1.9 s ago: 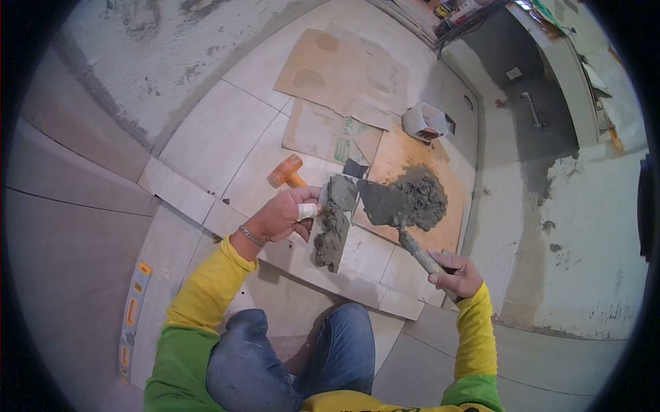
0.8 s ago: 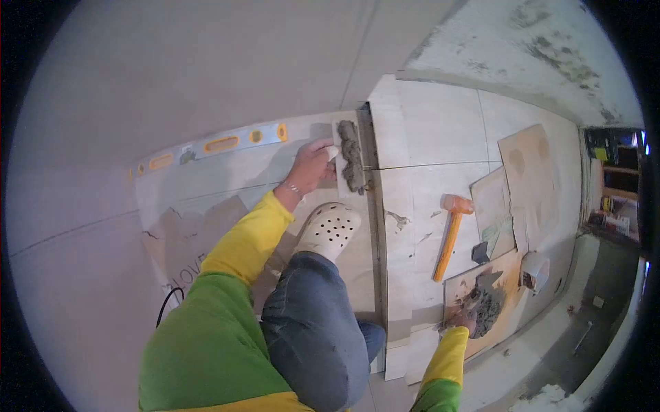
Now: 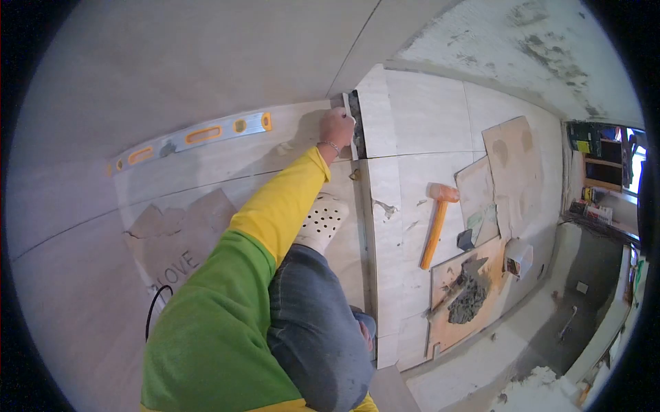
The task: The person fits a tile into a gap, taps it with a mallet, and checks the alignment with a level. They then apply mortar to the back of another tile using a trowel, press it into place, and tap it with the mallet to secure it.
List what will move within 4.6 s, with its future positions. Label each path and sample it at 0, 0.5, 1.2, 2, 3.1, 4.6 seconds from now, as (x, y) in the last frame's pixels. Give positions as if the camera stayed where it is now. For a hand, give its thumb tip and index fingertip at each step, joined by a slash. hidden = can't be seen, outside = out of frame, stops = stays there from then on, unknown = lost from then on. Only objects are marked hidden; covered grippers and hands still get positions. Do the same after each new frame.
left hand: (348, 116)/(347, 118) (354, 117)/(354, 112) (358, 119)/(356, 112) (361, 123)/(357, 115) (357, 119)/(353, 109) (359, 121)/(358, 109)

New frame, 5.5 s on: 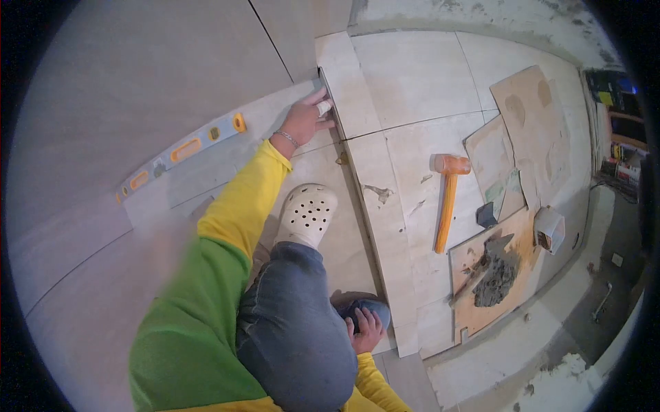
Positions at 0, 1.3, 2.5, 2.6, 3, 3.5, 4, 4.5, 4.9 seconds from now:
left hand: (329, 100)/(329, 89) (329, 99)/(327, 91) (316, 110)/(317, 94) (319, 103)/(319, 88) (325, 92)/(324, 75) (328, 90)/(326, 78) (332, 107)/(331, 95) stops

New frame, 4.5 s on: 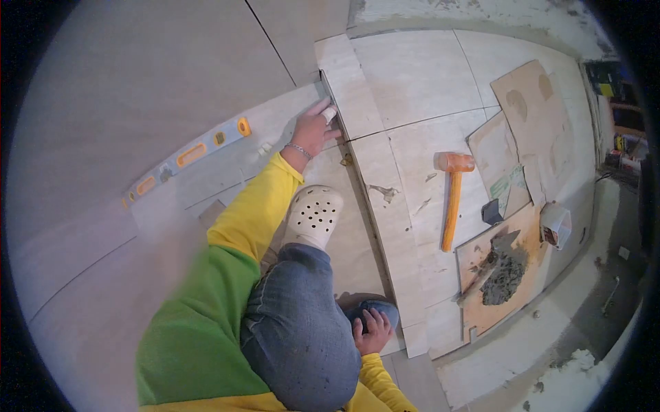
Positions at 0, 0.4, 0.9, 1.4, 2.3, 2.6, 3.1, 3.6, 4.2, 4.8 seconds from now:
left hand: (333, 107)/(333, 97) (335, 105)/(332, 96) (333, 145)/(339, 139) (364, 184)/(360, 188) (361, 186)/(358, 190) (360, 187)/(360, 186) (303, 187)/(306, 171) (133, 297)/(149, 276) outside (304, 305)/(321, 281)
right hand: (358, 318)/(365, 310) (357, 319)/(364, 311) (356, 319)/(365, 311) (356, 319)/(363, 311) (353, 320)/(362, 311) (352, 321)/(361, 313) (395, 337)/(399, 333) (365, 309)/(365, 314) (349, 309)/(366, 311) (349, 315)/(362, 316)

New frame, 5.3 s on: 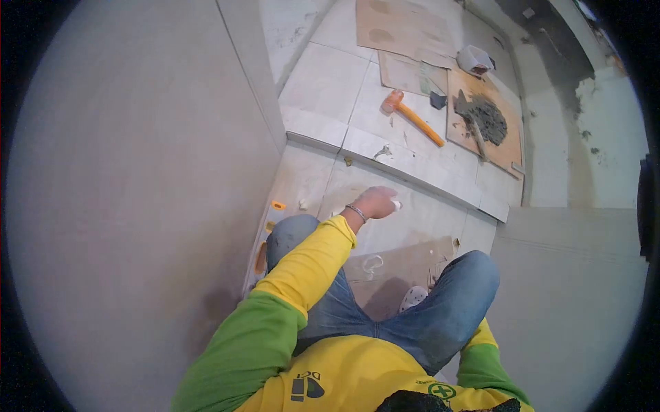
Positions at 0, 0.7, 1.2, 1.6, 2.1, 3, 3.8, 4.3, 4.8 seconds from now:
orange rubber mallet: (407, 113) (407, 113) (402, 107) (363, 163) (341, 171) (345, 168) (347, 170) (346, 168) (339, 168)
left hand: (400, 204)/(393, 192) (318, 171)/(320, 170) (313, 152)/(312, 151) (308, 139)/(309, 138) (308, 139)/(309, 138) (313, 142)/(313, 138) (312, 140)/(311, 134) (314, 141)/(311, 134) (311, 138)/(310, 129)
right hand: (444, 265)/(438, 263) (416, 144)/(423, 134) (416, 121)/(421, 120) (392, 177)/(389, 166) (365, 180)/(364, 169) (369, 180)/(369, 169) (371, 182)/(370, 171) (370, 179)/(368, 169) (364, 179)/(362, 169)

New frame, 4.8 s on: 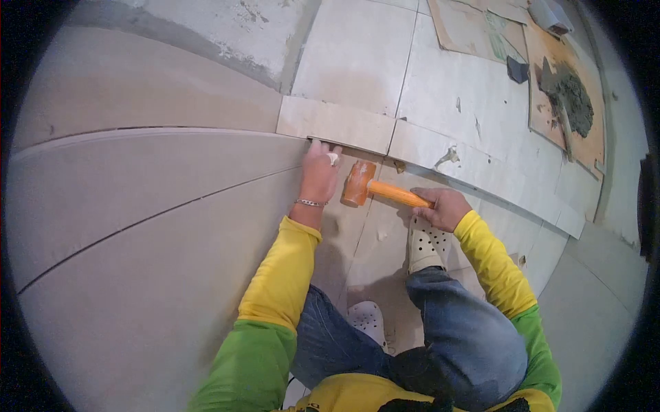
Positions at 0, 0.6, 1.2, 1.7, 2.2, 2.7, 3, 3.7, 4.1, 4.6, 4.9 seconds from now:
orange rubber mallet: (383, 190) (375, 181) (382, 206) (384, 210) (383, 218) (382, 220) (382, 221) (388, 210) stops
left hand: (339, 150)/(337, 134) (336, 148)/(334, 128) (337, 147)/(334, 133) (328, 142)/(328, 133) (324, 140)/(324, 131) (324, 140)/(323, 134) (323, 141)/(320, 136) (350, 151)/(352, 144) (347, 146)/(358, 143) (341, 148)/(353, 142) (324, 141)/(344, 145)
right hand: (417, 209)/(415, 189) (408, 200)/(406, 180) (416, 225)/(415, 206) (415, 236)/(415, 217) (411, 247)/(410, 226) stops

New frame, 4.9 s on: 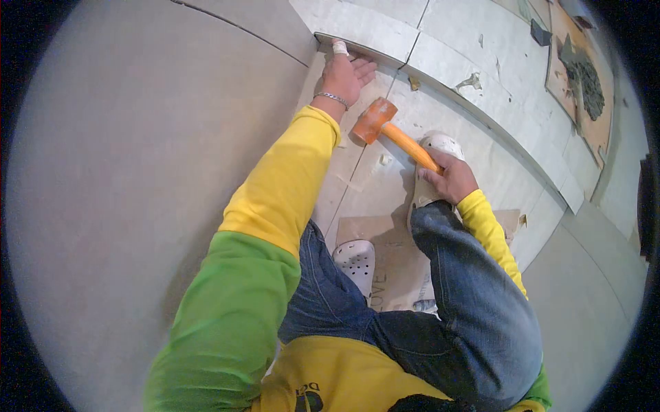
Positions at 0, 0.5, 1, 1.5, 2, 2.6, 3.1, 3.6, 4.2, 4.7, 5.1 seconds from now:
narrow beige tile strip: (358, 53) (359, 51) (359, 52) (361, 53) (361, 53) (361, 51) (365, 47) stops
orange rubber mallet: (395, 135) (394, 135) (394, 136) (398, 148) (405, 153) stops
left hand: (335, 39)/(354, 53) (334, 37)/(359, 51) (337, 37)/(351, 51) (358, 66)/(359, 68) (373, 72)/(372, 73) (379, 69)/(375, 55) (387, 63)/(388, 49) (389, 62)/(384, 49) (387, 58)/(386, 49) (386, 58)/(390, 47) (385, 59)/(384, 48)
right hand: (424, 170)/(424, 148) (424, 169)/(425, 147) (426, 170)/(426, 148) (437, 178)/(433, 159) (442, 131)/(441, 127) (398, 89)/(403, 71) (393, 92)/(402, 69) (400, 101)/(396, 92) (471, 77)/(465, 74) (537, 34)/(543, 41) (540, 42)/(546, 49)

